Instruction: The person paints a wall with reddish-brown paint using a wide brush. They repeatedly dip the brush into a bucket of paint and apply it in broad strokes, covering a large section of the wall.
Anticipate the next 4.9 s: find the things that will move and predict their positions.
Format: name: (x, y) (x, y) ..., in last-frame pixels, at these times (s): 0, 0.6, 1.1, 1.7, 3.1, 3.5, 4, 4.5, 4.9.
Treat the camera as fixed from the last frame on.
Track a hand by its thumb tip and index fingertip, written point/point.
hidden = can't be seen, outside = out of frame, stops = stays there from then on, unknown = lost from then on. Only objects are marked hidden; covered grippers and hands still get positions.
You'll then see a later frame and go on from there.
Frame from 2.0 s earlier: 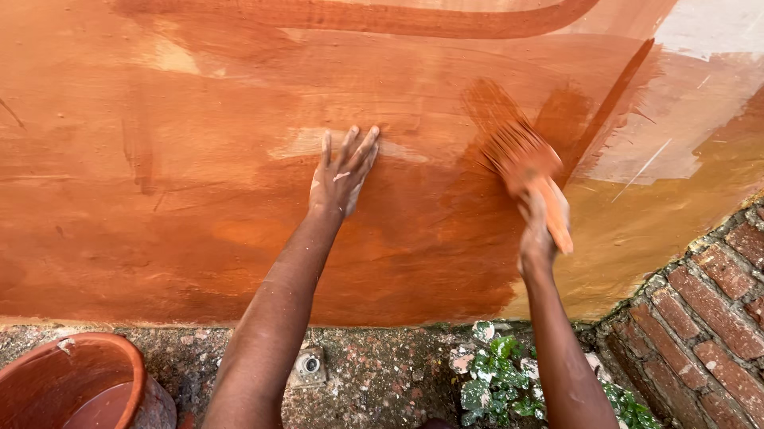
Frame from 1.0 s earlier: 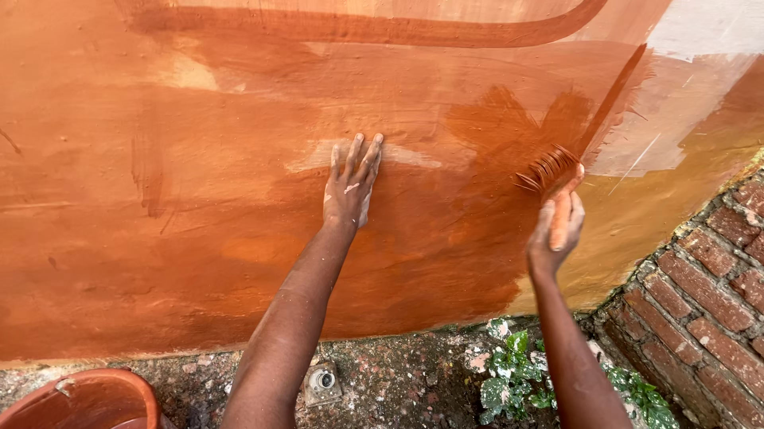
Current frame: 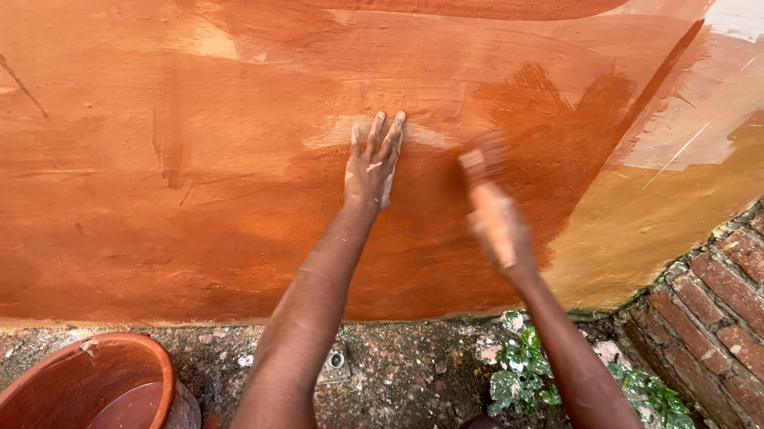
wide paint brush: (483, 193) (537, 156) (491, 162) (425, 233) (437, 231) (536, 219) (514, 236) (424, 259) (556, 190)
left hand: (378, 181)/(401, 133) (353, 181)/(370, 137) (351, 190)/(366, 148) (350, 192)/(364, 152) (376, 231)/(370, 186) (364, 224)/(369, 185) (374, 228)/(371, 183) (398, 258)/(392, 211) (344, 231)/(337, 185)
right hand: (481, 219)/(491, 198) (514, 183)/(536, 167) (491, 193)/(505, 185) (437, 245)/(445, 222) (447, 242)/(455, 233) (513, 232)/(533, 227) (525, 255)/(530, 259) (422, 279)/(429, 259) (529, 205)/(554, 197)

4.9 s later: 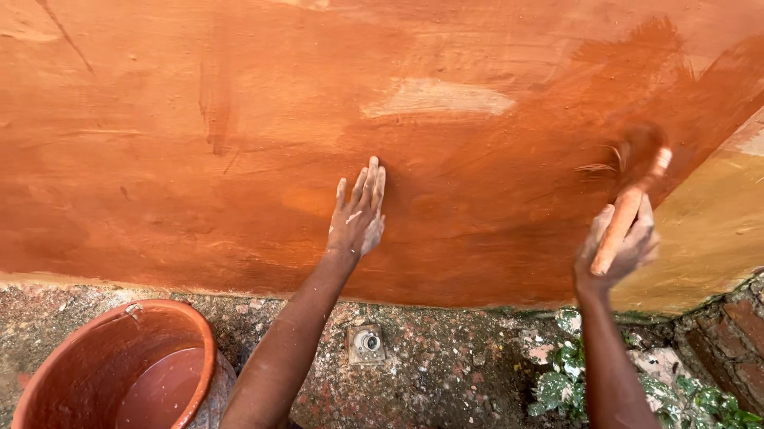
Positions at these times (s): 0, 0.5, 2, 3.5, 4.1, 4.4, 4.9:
wide paint brush: (632, 191) (480, 192) (525, 156) (381, 164) (336, 159) (453, 149) (359, 157)
left hand: (383, 217)/(380, 168) (376, 205)/(369, 156) (377, 184)/(376, 137) (368, 184)/(385, 160) (346, 186)/(339, 158) (456, 175)/(455, 153) (362, 171)/(368, 166)
right hand: (596, 205)/(627, 199) (493, 207)/(498, 202) (523, 200)/(558, 173) (485, 201)/(508, 162) (475, 187)/(493, 95) (476, 187)/(484, 96) (475, 185)/(487, 97)

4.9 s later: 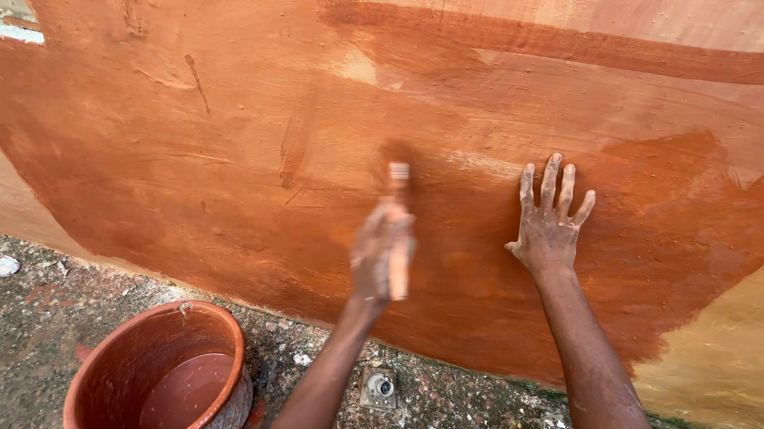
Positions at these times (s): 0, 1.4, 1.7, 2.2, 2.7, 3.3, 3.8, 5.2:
wide paint brush: (398, 209) (310, 197) (409, 224) (343, 221) (293, 212) (482, 210) (512, 229) (437, 316)
left hand: (397, 222)/(405, 217) (315, 211)/(310, 198) (403, 266)/(405, 247) (341, 233)/(351, 234) (300, 235)/(300, 224) (472, 245)/(463, 195) (439, 227)/(441, 186) (413, 262)/(421, 235)
right hand: (508, 249)/(530, 169) (512, 241)/(544, 158) (454, 232)/(449, 166) (453, 244)/(439, 176) (419, 284)/(440, 225) (471, 232)/(485, 207) (508, 258)/(509, 237) (438, 334)/(439, 305)

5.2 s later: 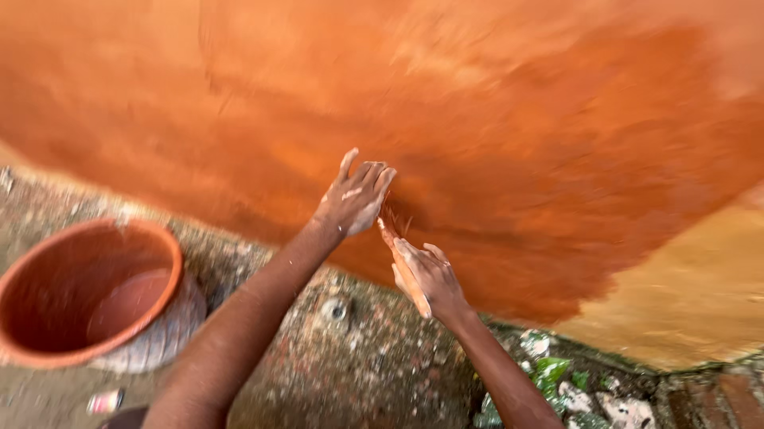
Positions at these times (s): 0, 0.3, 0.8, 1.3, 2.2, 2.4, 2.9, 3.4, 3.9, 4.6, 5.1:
wide paint brush: (399, 254) (365, 269) (251, 254) (203, 278) (182, 285) (171, 275) (270, 246) (298, 208) (377, 123) (311, 114) (222, 108)
left hand: (376, 197)/(386, 169) (313, 227)/(312, 220) (201, 184)/(206, 184) (196, 238)/(192, 243) (196, 227)/(198, 231) (198, 223)/(201, 226) (250, 215)/(263, 217) (291, 226)/(297, 197) (334, 154)/(321, 114) (256, 156)/(249, 135) (249, 165)/(241, 136)
right hand: (399, 273)/(401, 243) (372, 271)/(371, 256) (261, 249)/(260, 243) (196, 280)/(213, 274) (175, 291)/(190, 280) (172, 273)/(182, 271) (287, 223)/(288, 225) (309, 197)/(315, 197) (392, 168)/(413, 146) (303, 166)/(319, 152) (234, 161)/(238, 136)

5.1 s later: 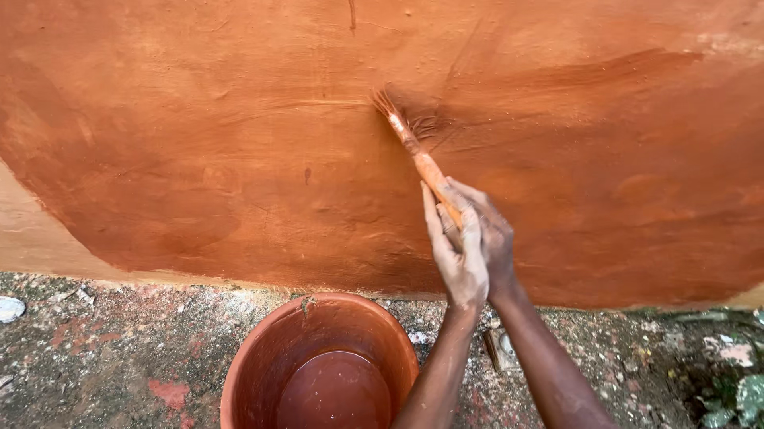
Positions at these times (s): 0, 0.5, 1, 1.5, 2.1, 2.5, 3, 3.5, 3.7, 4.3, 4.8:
wide paint brush: (421, 158) (568, 140) (668, 160) (540, 160) (597, 162) (638, 177) (518, 221) (502, 227) (504, 224) (582, 216) (650, 246)
left hand: (470, 217)/(427, 187) (515, 215)/(483, 179) (552, 230)/(525, 198) (536, 231)/(511, 198) (560, 239)/(533, 207) (538, 240)/(504, 209) (529, 243)/(509, 236) (504, 247)/(496, 251) (504, 242)/(505, 250) (480, 228)/(475, 236) (467, 228)/(460, 231)
right hand: (443, 215)/(446, 187) (568, 198)/(581, 191) (638, 208)/(658, 199) (550, 222)/(568, 206) (595, 224)/(595, 213) (641, 228)/(645, 218) (537, 271)/(535, 256) (519, 257)/(521, 239) (505, 251)/(509, 236) (558, 239)/(581, 225) (641, 257)/(649, 242)

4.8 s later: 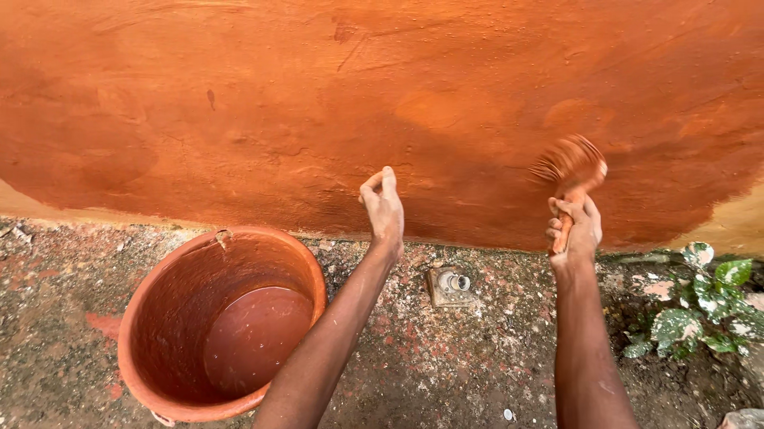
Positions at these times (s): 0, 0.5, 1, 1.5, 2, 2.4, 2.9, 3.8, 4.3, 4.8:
wide paint brush: (574, 188) (469, 153) (528, 147) (614, 193) (429, 168) (382, 229) (408, 84) (384, 140) (437, 157) (396, 171)
left hand: (385, 171)/(384, 177) (394, 170)/(399, 172) (398, 165)/(402, 164) (396, 161)/(401, 161) (437, 192)/(431, 194) (395, 241)/(399, 240) (406, 130)/(410, 122) (393, 155)/(398, 156) (407, 179)/(397, 172) (353, 157)/(340, 155)
right hand: (563, 199)/(576, 185) (479, 191)/(481, 155) (513, 186)/(541, 150) (599, 193)/(598, 189) (430, 212)/(435, 178) (445, 215)/(441, 204) (440, 218)/(437, 209) (427, 176)/(418, 181) (443, 169)/(443, 153) (403, 199)/(405, 164)

